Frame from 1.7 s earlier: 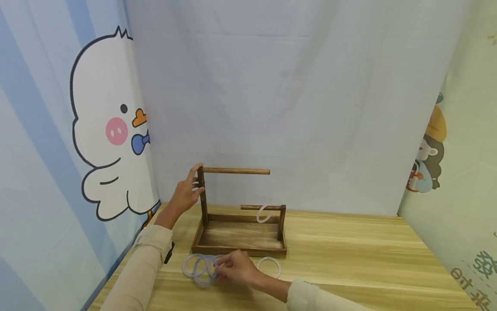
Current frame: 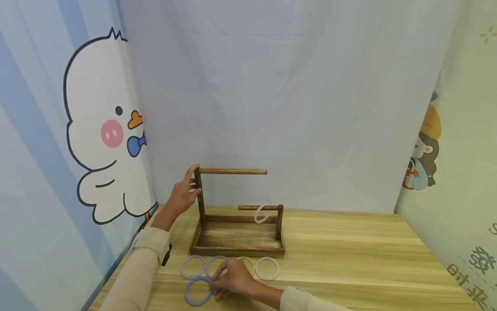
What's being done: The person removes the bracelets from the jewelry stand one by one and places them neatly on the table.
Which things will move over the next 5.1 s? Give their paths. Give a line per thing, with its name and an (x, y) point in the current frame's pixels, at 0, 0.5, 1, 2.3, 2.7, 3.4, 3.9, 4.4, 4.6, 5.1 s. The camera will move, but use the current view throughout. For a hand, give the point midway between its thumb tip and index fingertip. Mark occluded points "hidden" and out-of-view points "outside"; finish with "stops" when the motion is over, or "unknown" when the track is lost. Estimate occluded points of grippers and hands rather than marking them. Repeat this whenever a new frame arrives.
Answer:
right hand: (211, 278) (212, 273) (218, 263) (250, 238) (254, 232) (254, 220) (251, 215) stops

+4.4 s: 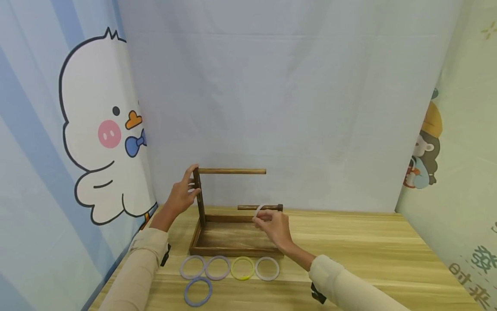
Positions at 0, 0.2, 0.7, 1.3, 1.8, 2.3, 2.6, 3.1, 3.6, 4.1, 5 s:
pale pink bangle bracelet: (261, 213) (260, 213) (254, 214) (243, 214) (238, 215) (231, 216) (230, 228) (231, 239) (228, 252) (222, 270) (223, 288)
right hand: (251, 214) (250, 214) (249, 212) (247, 213) (243, 213) (236, 215) (236, 225) (237, 235) (236, 246) (231, 263) (233, 275)

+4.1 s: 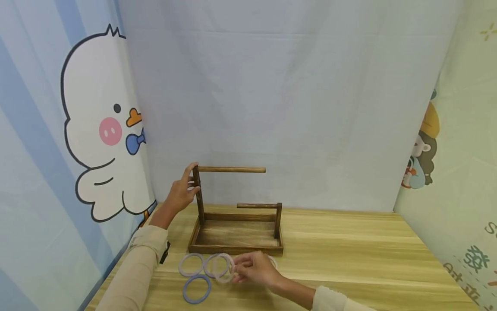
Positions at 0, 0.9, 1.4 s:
pale pink bangle bracelet: (222, 268) (223, 285) (223, 290)
right hand: (231, 260) (233, 272) (235, 273)

